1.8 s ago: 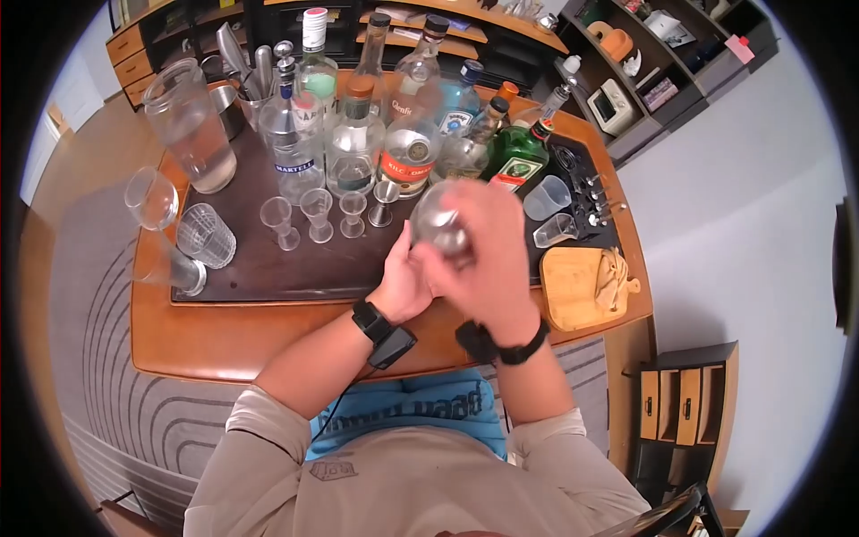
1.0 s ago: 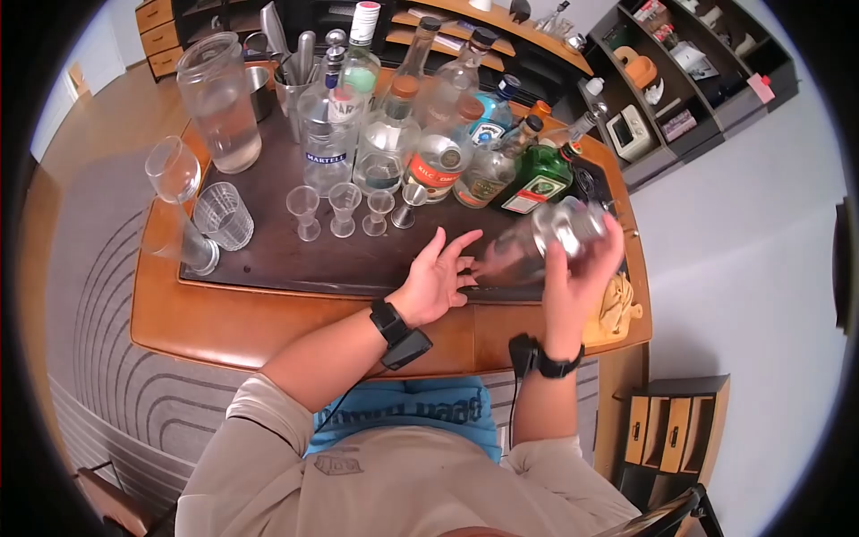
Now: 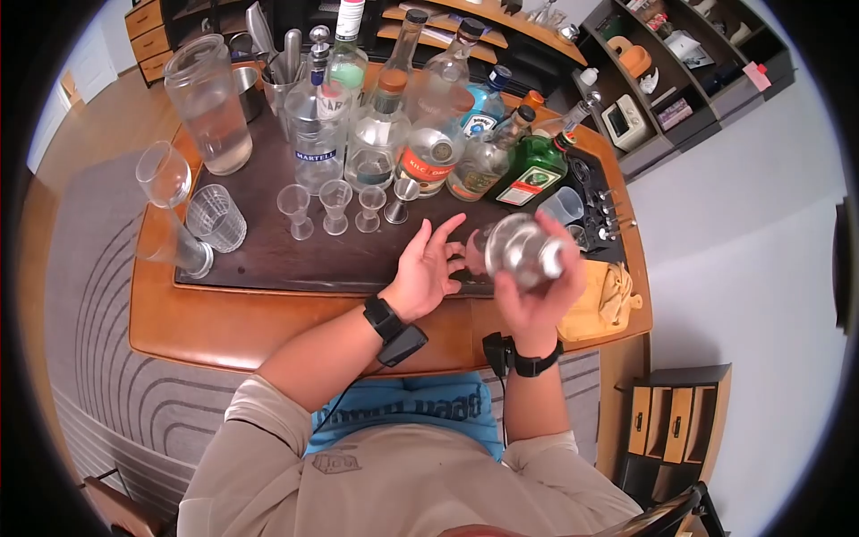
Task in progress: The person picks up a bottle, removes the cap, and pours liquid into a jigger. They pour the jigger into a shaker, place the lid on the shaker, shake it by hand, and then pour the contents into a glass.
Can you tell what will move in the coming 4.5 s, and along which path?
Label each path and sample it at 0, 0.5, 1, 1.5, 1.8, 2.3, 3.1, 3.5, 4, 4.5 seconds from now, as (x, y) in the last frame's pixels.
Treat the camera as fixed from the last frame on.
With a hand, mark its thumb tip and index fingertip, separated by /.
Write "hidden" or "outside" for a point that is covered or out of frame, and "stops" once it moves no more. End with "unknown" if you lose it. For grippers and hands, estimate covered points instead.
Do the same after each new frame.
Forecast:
stainless steel cocktail shaker: (511, 248) (529, 240) (526, 261) (506, 280) (517, 263) (494, 289) (498, 286) (515, 267) (516, 266) (541, 246)
right hand: (496, 268)/(565, 239) (530, 257)/(599, 231) (511, 285)/(587, 253) (490, 306)/(557, 268) (498, 290)/(568, 249) (480, 311)/(538, 272) (479, 314)/(543, 279) (508, 282)/(574, 250) (510, 286)/(559, 257) (546, 260)/(612, 238)

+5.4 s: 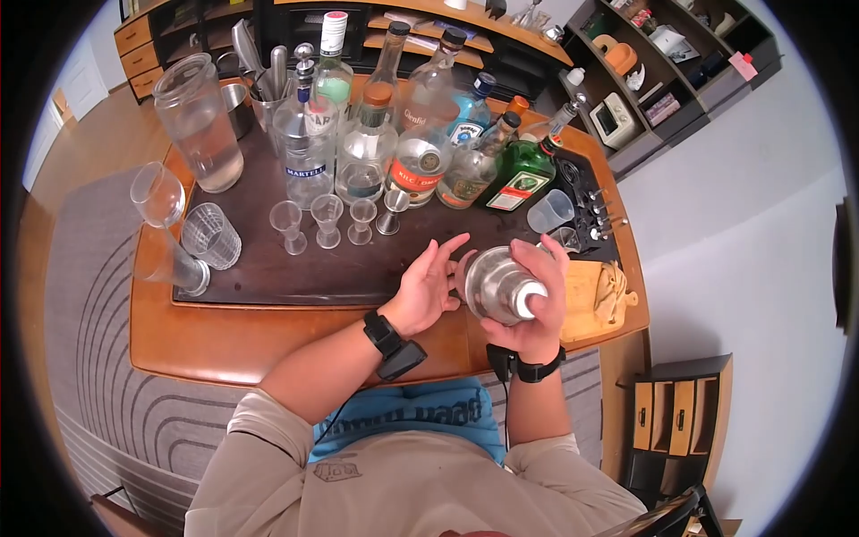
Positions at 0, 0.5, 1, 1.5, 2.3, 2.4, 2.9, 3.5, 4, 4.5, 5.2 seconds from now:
stainless steel cocktail shaker: (499, 283) (530, 251) (516, 262) (508, 268) (518, 267) (528, 249) (485, 279) (520, 253) (522, 254) (511, 267) (499, 283)
right hand: (487, 300)/(542, 270) (526, 270)/(587, 238) (498, 289)/(564, 257) (500, 287)/(556, 252) (512, 291)/(568, 257) (534, 268)/(592, 239) (475, 307)/(521, 278) (512, 286)/(574, 248) (510, 280)/(577, 248) (510, 284)/(567, 253) (499, 297)/(549, 276)

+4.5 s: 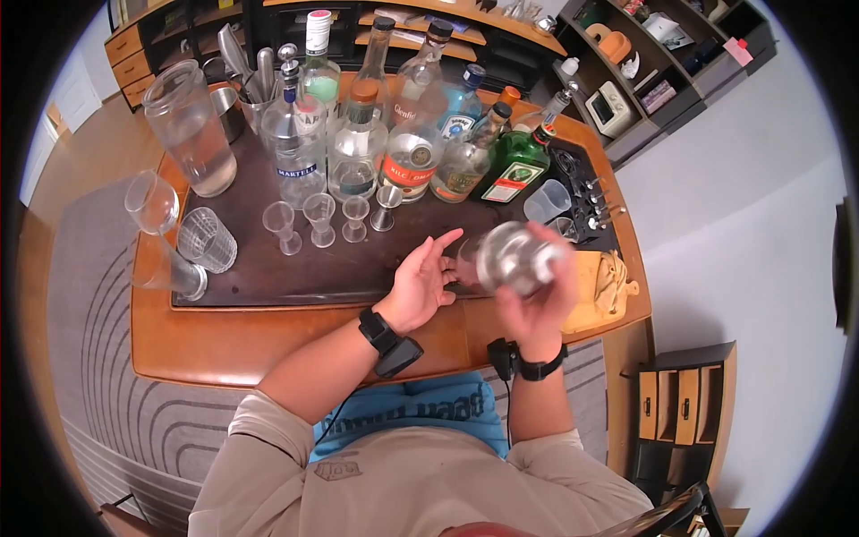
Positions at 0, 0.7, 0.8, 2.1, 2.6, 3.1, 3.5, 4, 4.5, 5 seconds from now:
stainless steel cocktail shaker: (506, 259) (494, 276) (525, 247) (523, 240) (509, 260) (520, 234) (528, 240) (509, 258) (513, 257) (527, 242)
right hand: (504, 277)/(561, 244) (493, 290)/(542, 267) (519, 270)/(580, 239) (529, 251)/(582, 218) (512, 266)/(570, 241) (530, 242)/(581, 212) (552, 242)/(596, 218) (494, 286)/(557, 253) (505, 280)/(564, 246) (530, 263)/(598, 236)

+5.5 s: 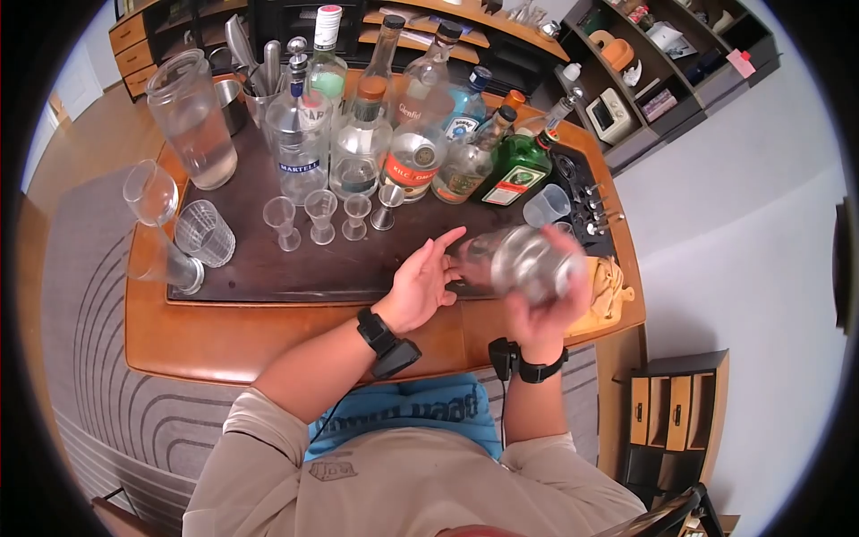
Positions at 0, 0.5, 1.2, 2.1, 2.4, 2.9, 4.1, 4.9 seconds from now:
stainless steel cocktail shaker: (518, 260) (510, 284) (500, 287) (525, 253) (483, 283) (516, 259) (530, 253) (528, 251)
left hand: (429, 235)/(465, 231) (428, 234)/(466, 231) (437, 241)/(472, 241) (437, 242)/(473, 250) (433, 237)/(471, 241) (432, 238)/(469, 244) stops
right hand: (514, 289)/(577, 263) (509, 313)/(577, 296) (481, 326)/(527, 297) (518, 284)/(577, 241) (474, 308)/(507, 284) (504, 280)/(561, 246) (522, 272)/(589, 240) (520, 271)/(587, 239)

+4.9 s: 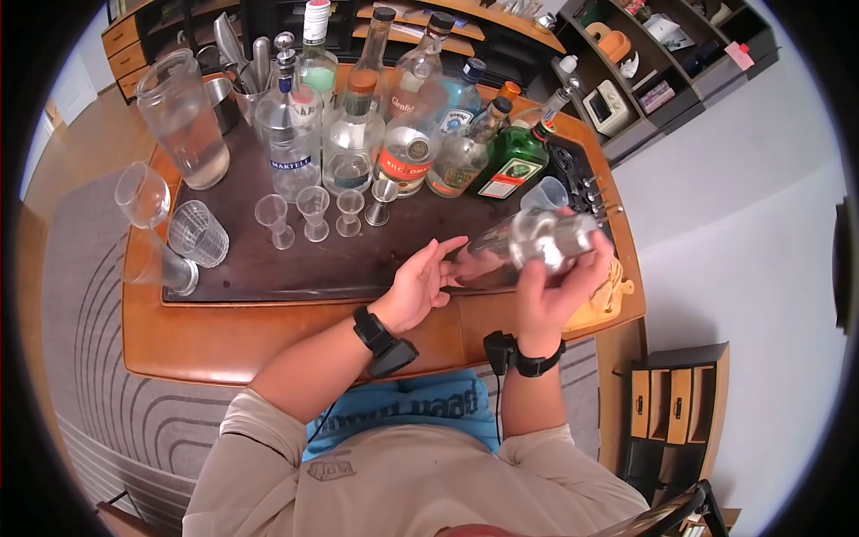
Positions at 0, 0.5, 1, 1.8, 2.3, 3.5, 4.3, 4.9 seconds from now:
stainless steel cocktail shaker: (525, 246) (466, 297) (518, 250) (521, 244) (498, 267) (499, 272) (460, 186) (462, 192)
left hand: (433, 237)/(467, 243) (429, 230)/(467, 234) (432, 236)/(469, 245) (436, 238)/(469, 246) (431, 234)/(468, 237) (430, 235)/(465, 243) (400, 218)/(455, 235) (406, 206)/(454, 202)
right hand: (517, 266)/(586, 232) (456, 323)/(490, 304) (513, 272)/(578, 235) (526, 254)/(576, 220) (482, 298)/(525, 270) (497, 284)/(560, 254) (527, 228)/(538, 175) (509, 221)/(532, 185)

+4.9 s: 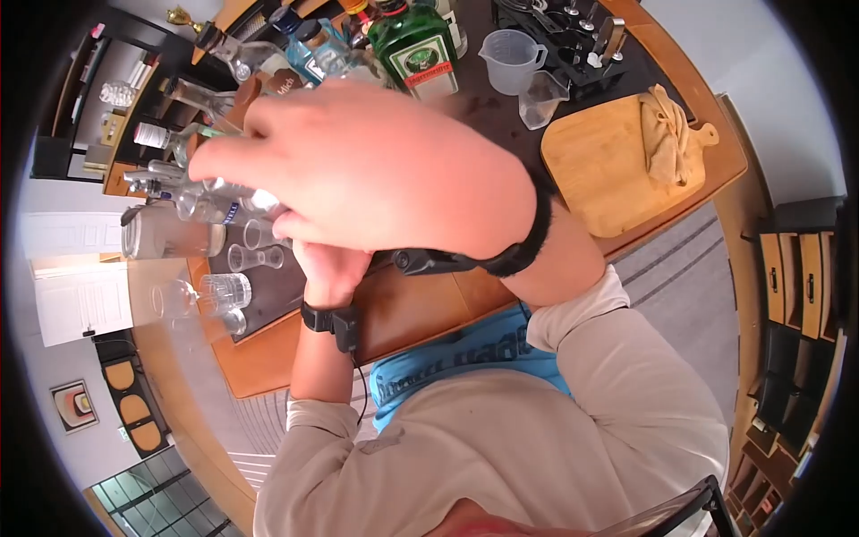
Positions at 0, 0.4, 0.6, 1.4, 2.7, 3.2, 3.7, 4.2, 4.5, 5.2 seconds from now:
stainless steel cocktail shaker: (262, 195) (222, 212) (242, 195) (238, 249) (234, 321) (244, 198) (221, 261) (244, 215) (232, 276) (232, 280)
left hand: (280, 211)/(319, 173) (254, 239)/(307, 204) (253, 256)/(310, 227) (243, 271)/(293, 233) (241, 305)/(262, 252) (235, 269)/(276, 222) (222, 277)/(248, 227) (235, 271)/(282, 225) (235, 273)/(277, 222) (234, 271)/(285, 220)
right hand: (279, 212)/(242, 171) (256, 256)/(191, 219) (241, 231)/(188, 177) (229, 292)/(165, 266) (246, 346)/(187, 345) (219, 250)/(150, 198) (219, 296)/(138, 265) (219, 259)/(155, 204) (230, 303)/(154, 276) (234, 306)/(150, 279)

